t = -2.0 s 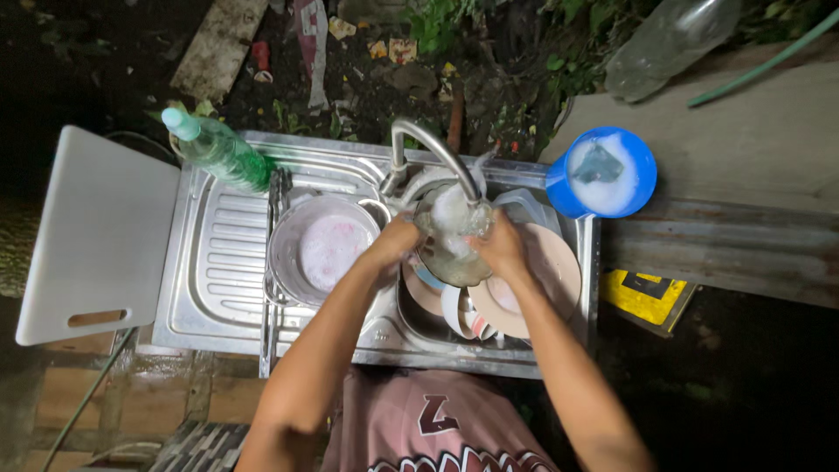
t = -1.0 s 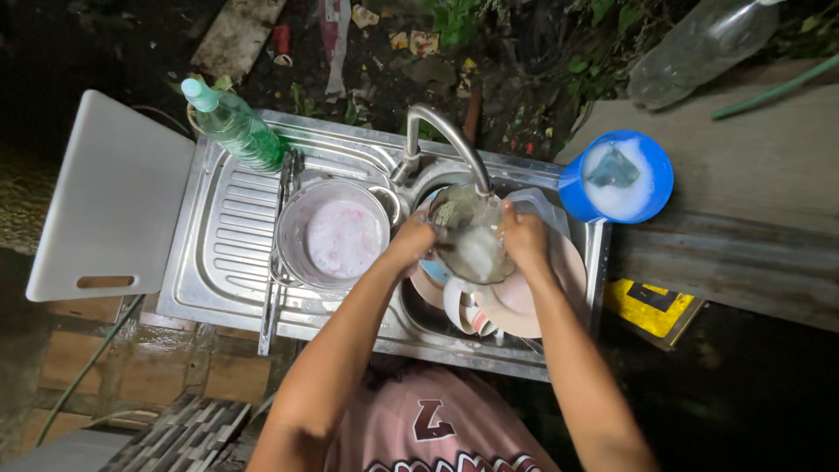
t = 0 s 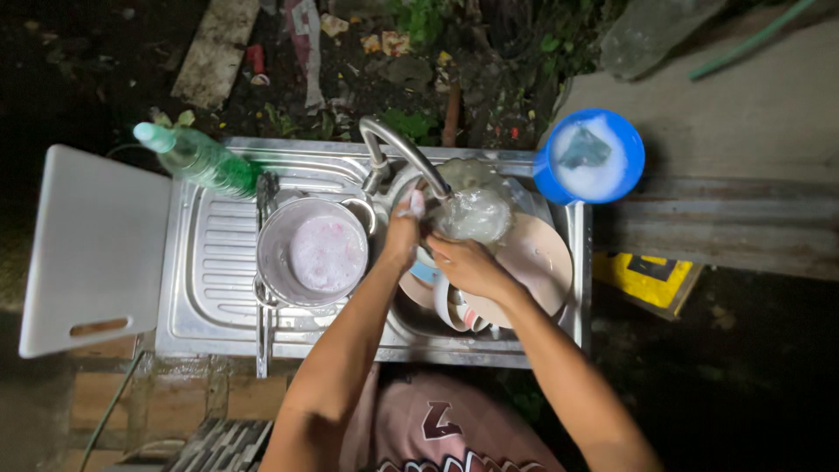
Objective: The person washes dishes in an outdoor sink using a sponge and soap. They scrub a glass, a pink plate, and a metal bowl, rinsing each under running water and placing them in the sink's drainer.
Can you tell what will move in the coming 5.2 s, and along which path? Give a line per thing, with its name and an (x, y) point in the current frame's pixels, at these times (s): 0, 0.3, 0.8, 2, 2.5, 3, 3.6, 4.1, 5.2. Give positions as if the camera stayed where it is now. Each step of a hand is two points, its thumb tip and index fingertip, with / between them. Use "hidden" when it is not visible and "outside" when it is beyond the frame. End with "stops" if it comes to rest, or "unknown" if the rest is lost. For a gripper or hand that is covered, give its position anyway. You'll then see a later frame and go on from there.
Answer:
scalloped glass bowl: (465, 207) (457, 229) (451, 231) (470, 214) (486, 200) (519, 209) (481, 220) (445, 233) (545, 236)
left hand: (417, 195)/(429, 187) (427, 228)/(421, 186) (437, 229)/(431, 185) (427, 215)/(431, 177) (444, 212)/(447, 198) (465, 192)/(473, 191) (439, 181)/(454, 185) (417, 179)/(442, 191) (390, 177)/(381, 168)
right hand: (437, 256)/(429, 236) (476, 200)/(472, 190) (448, 222)/(443, 218) (512, 195)/(533, 182) (500, 224)/(508, 193) (558, 240)/(552, 198) (499, 234)/(485, 212) (477, 243)/(483, 206) (576, 274)/(602, 235)

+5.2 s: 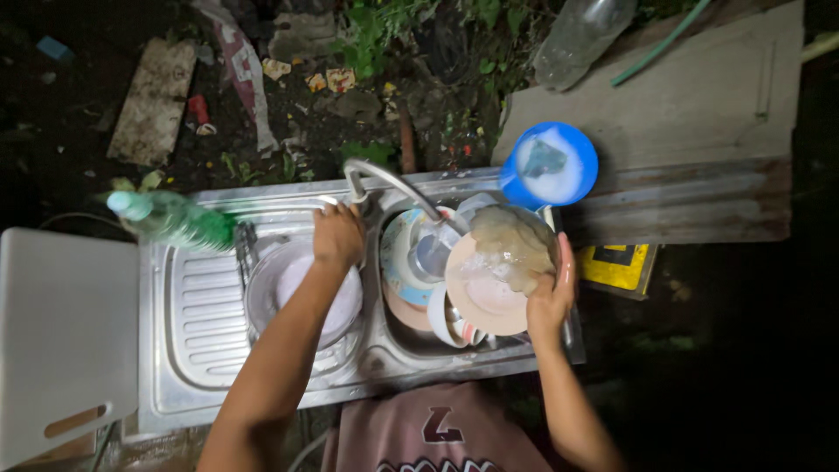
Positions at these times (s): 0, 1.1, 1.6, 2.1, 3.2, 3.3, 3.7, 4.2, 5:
scalloped glass bowl: (511, 246) (562, 279) (500, 237) (481, 251) (481, 251) (482, 243) (474, 266) (478, 251) (487, 254)
blue-green sponge: (543, 159) (564, 135) (525, 224) (527, 215) (488, 234) (481, 259) (470, 256) (529, 244) (492, 234)
left hand: (358, 216)/(348, 209) (539, 170)/(519, 145) (500, 257)/(499, 253) (490, 246)/(493, 222) (459, 245)/(459, 235) (461, 253)/(462, 237) (465, 261)/(469, 243) (498, 248)/(493, 218) (475, 246)/(478, 230)
right hand: (546, 277)/(561, 237) (574, 319)/(593, 278) (546, 248)/(525, 239) (532, 250)/(507, 243) (538, 249)/(524, 239) (537, 248)/(523, 239) (529, 258)/(495, 248) (536, 252)/(507, 238) (542, 253)/(513, 241)

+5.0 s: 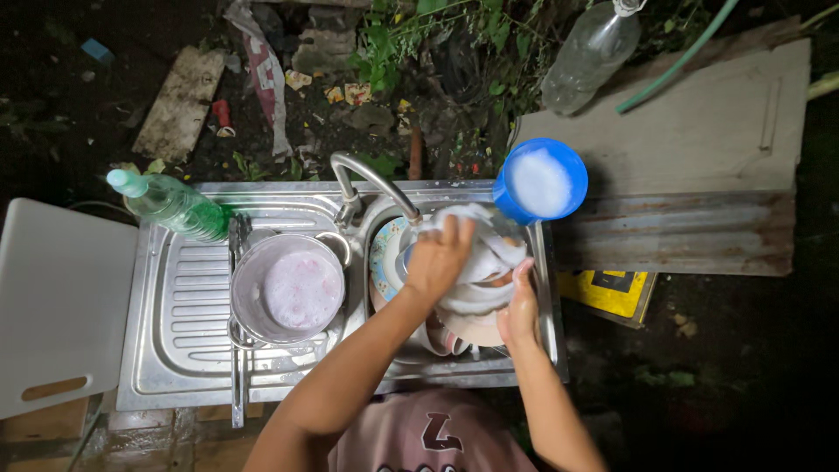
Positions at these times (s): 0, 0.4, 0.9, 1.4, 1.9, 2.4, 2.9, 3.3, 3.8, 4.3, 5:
scalloped glass bowl: (475, 260) (462, 262) (475, 251) (478, 252) (469, 252) (469, 259) (464, 255) (454, 264) (465, 257) (504, 260) (507, 274)
blue-green sponge: (455, 228) (476, 234) (496, 275) (456, 226) (500, 259) (451, 236) (451, 218) (454, 224) (483, 274) (492, 263) (485, 200)
left hand: (462, 251)/(465, 235) (473, 262)/(470, 232) (478, 271)/(495, 250) (463, 252)/(467, 237) (478, 265)/(485, 251) (464, 252)/(473, 239) (451, 247)/(451, 234) (453, 253)/(455, 243) (465, 266)/(464, 265) (502, 304)/(503, 266) (502, 208)/(501, 197)
right hand: (527, 262)/(502, 249) (520, 264)/(498, 253) (536, 256)/(508, 247) (531, 258)/(512, 250) (530, 259)/(514, 253) (523, 256)/(498, 248) (515, 258)/(495, 251) (508, 261)/(490, 258) (518, 260)/(497, 251) (503, 255)/(491, 249) (493, 268)/(480, 260)

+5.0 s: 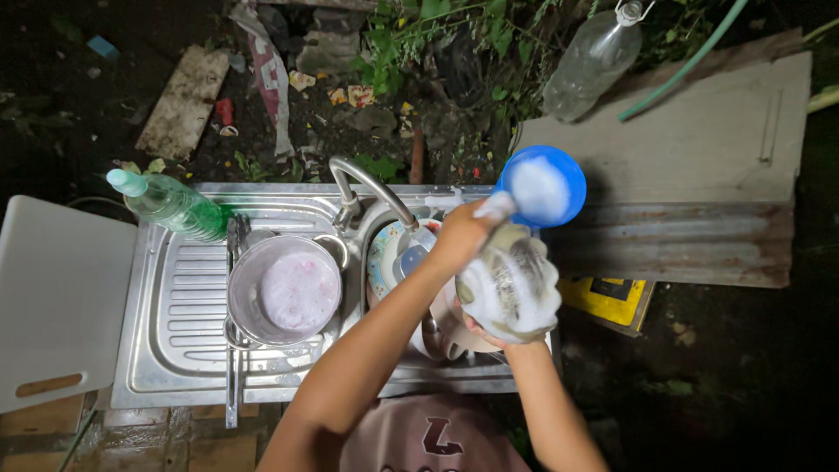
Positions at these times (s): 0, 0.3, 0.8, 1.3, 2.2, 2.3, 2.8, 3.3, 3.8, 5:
scalloped glass bowl: (509, 282) (536, 274) (528, 273) (546, 292) (507, 283) (501, 299) (522, 280) (435, 321) (335, 345) (274, 307)
blue-green sponge: (492, 208) (510, 275) (563, 305) (489, 258) (496, 260) (498, 242) (466, 268) (385, 302) (269, 351) (231, 309)
left hand: (509, 216)/(507, 206) (520, 292)/(518, 264) (547, 325)/(573, 295) (496, 259)/(502, 260) (500, 273)/(491, 255) (498, 247)/(502, 228) (472, 268)/(481, 264) (392, 317)/(383, 300) (280, 365)/(273, 355) (232, 319)/(214, 296)
right hand: (495, 275)/(482, 268) (513, 256)/(504, 247) (506, 273)/(497, 264) (517, 270)/(512, 262) (502, 270)/(496, 263) (499, 280)/(492, 273) (529, 278)/(542, 271) (469, 315)/(470, 303) (381, 325)/(373, 320) (350, 349)/(359, 332)

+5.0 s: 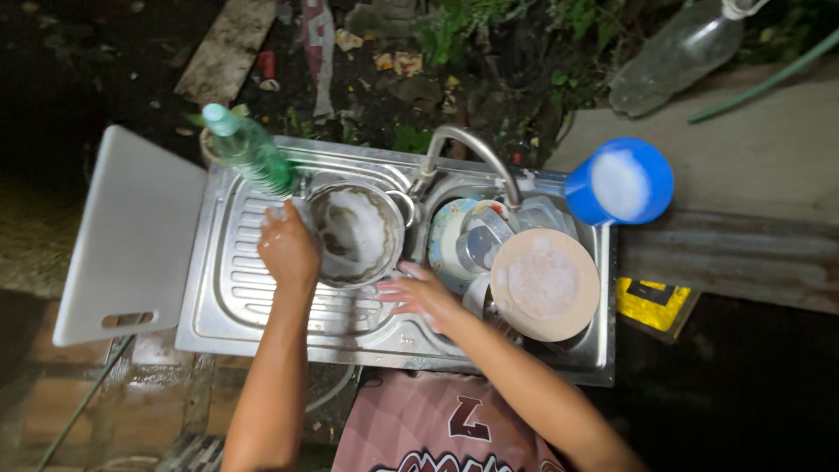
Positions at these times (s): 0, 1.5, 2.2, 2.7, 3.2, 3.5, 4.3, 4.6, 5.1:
blue-green sponge: (296, 214) (397, 294) (154, 420) (257, 343) (525, 258) (542, 242) (493, 218) (528, 240) (553, 246)
pink plate: (544, 285) (540, 266) (534, 278) (545, 289) (526, 272) (496, 270) (497, 248) (523, 227) (531, 218)
left hand: (296, 224)/(282, 198) (400, 274)/(405, 269) (90, 439)/(137, 387) (205, 344)/(244, 322) (515, 285)/(511, 248) (529, 263)/(528, 225) (530, 226)/(508, 199) (550, 260)/(539, 232) (543, 261)/(534, 238)
right hand: (399, 274)/(405, 263) (572, 283)/(599, 281) (582, 289)/(592, 293) (598, 301)/(590, 300) (574, 297)/(569, 262) (541, 297)/(532, 265) (528, 282)/(527, 253) (570, 248)/(552, 235) (581, 241)/(569, 231)

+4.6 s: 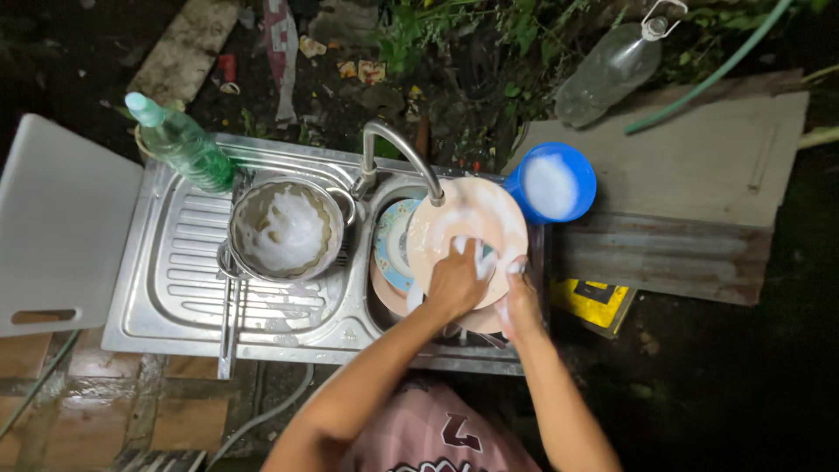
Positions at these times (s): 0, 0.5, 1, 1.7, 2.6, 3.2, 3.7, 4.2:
blue-green sponge: (477, 254) (501, 258) (469, 262) (457, 231) (474, 220) (496, 230) (463, 220) (494, 268)
pink plate: (468, 244) (473, 236) (515, 230) (486, 245) (465, 291) (484, 281) (501, 267) (501, 262)
left hand: (499, 273)/(487, 246) (493, 273)/(483, 251) (460, 288)/(480, 261) (478, 257)/(477, 236) (496, 239)/(492, 216) (509, 226)/(503, 216) (465, 248)/(465, 224) (501, 292)/(507, 255)
right hand: (517, 260)/(500, 247) (527, 252)/(516, 242) (568, 250)/(557, 233) (548, 259)/(532, 247) (494, 311)/(493, 287) (513, 297)/(522, 278) (525, 291)/(538, 270) (554, 281)/(546, 267)

